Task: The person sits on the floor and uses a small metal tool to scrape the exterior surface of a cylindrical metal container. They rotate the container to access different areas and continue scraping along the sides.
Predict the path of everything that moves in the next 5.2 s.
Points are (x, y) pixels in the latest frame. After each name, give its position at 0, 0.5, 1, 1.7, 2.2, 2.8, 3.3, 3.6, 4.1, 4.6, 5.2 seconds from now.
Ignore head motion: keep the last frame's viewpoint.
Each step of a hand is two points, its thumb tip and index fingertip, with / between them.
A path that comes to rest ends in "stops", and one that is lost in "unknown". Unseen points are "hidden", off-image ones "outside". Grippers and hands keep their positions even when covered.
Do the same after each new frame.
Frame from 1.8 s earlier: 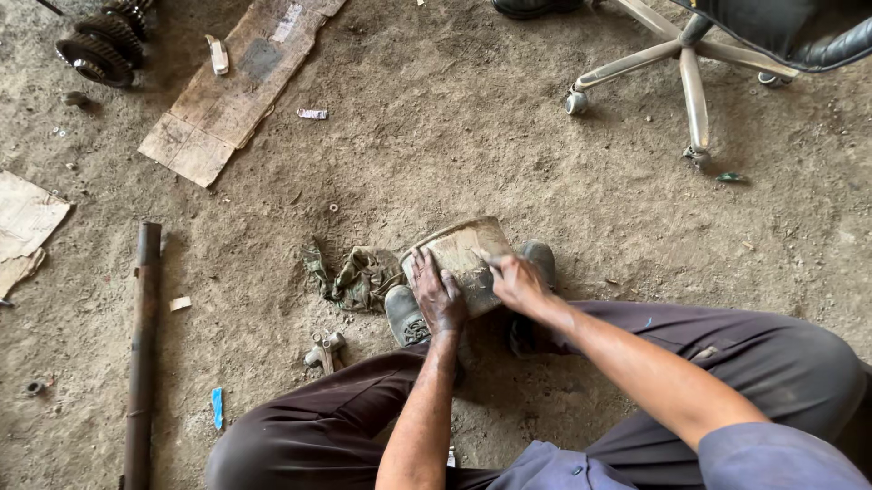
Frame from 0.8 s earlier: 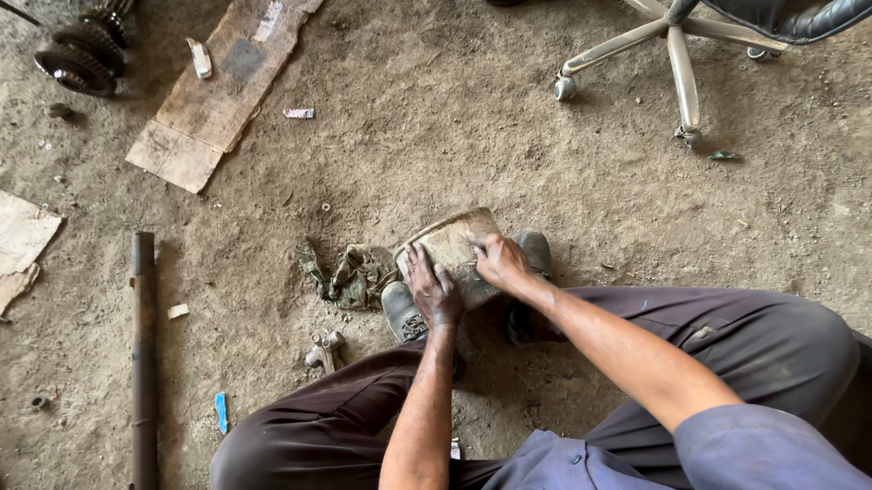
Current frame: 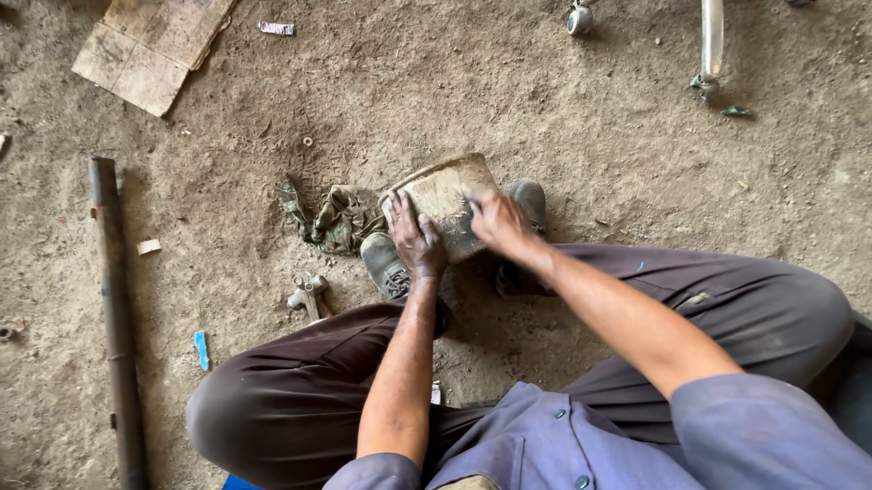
small metal scraper blade: (469, 195) (479, 220) (475, 233) (468, 197) (473, 194) (478, 216) (483, 224) (474, 203) (475, 208) (479, 214) (485, 219)
right hand: (483, 208)/(472, 193) (494, 234)/(484, 222) (498, 241)/(484, 230) (490, 214)/(479, 201) (494, 215)/(485, 202) (505, 235)/(492, 225) (506, 235)/(490, 226) (495, 217)/(482, 208) (501, 226)/(486, 212) (504, 231)/(494, 221) (507, 235)/(494, 227)

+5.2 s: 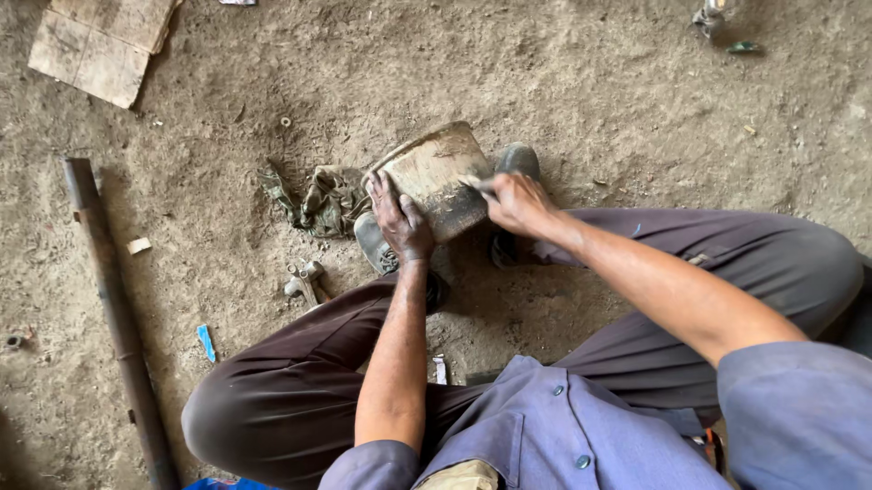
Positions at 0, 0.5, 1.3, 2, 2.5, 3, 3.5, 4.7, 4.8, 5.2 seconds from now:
small metal scraper blade: (471, 181) (473, 175) (467, 176) (444, 143) (439, 145) (447, 148) (444, 132) (456, 150) (456, 151) (456, 140)
left hand: (402, 196)/(380, 172) (403, 199)/(380, 174) (400, 195)/(378, 171) (401, 196)/(377, 174) (402, 196)/(379, 173) (402, 193)/(379, 171) (401, 180)/(375, 157) (421, 159)/(385, 140) (419, 159)/(386, 141) (415, 152)/(385, 134)
right hand: (496, 195)/(482, 188) (496, 193)/(483, 182) (488, 192)/(473, 179) (470, 159)/(456, 148) (461, 160)/(447, 153) (472, 165)/(456, 155) (458, 151)/(448, 136) (471, 164)/(466, 154) (471, 164)/(467, 156) (468, 156)/(464, 145)

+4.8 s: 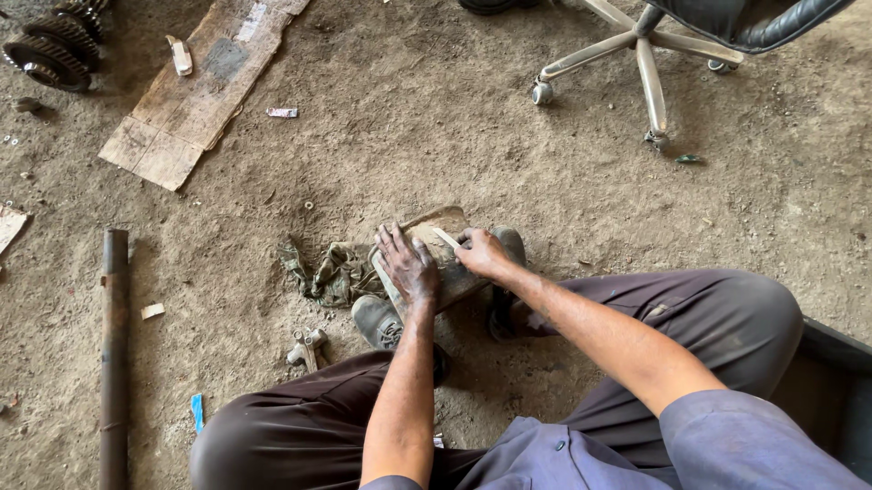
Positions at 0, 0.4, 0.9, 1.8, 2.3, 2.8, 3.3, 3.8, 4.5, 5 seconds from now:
small metal scraper blade: (447, 238) (447, 229) (453, 245) (440, 233) (427, 219) (432, 225) (431, 220) (436, 232) stops
right hand: (458, 249)/(456, 244) (456, 241)/(454, 235) (453, 237)/(463, 254) (449, 239)/(443, 233) (444, 223)/(438, 227) (447, 231)/(442, 230) (451, 223)/(440, 222) (450, 236)/(445, 238) stops

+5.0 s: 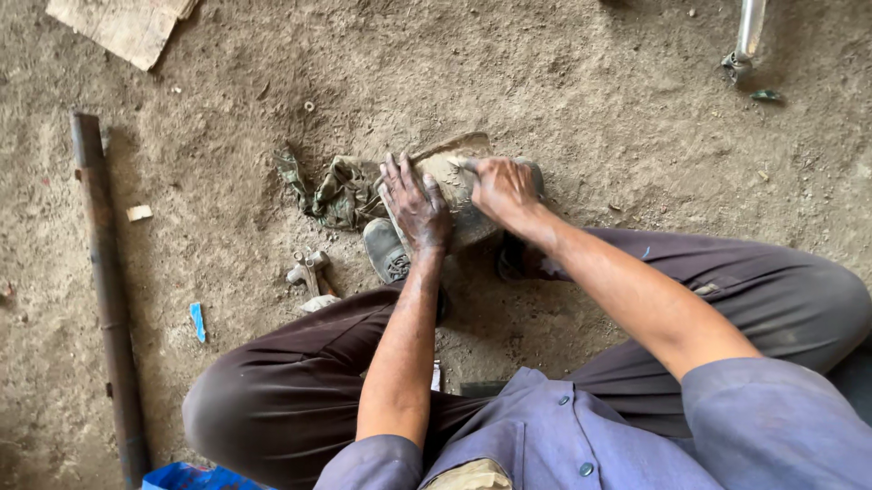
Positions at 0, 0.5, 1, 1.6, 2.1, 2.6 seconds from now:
right hand: (468, 168)/(466, 166) (475, 170)/(468, 171) (471, 168)/(465, 166) (472, 158)/(459, 150) stops

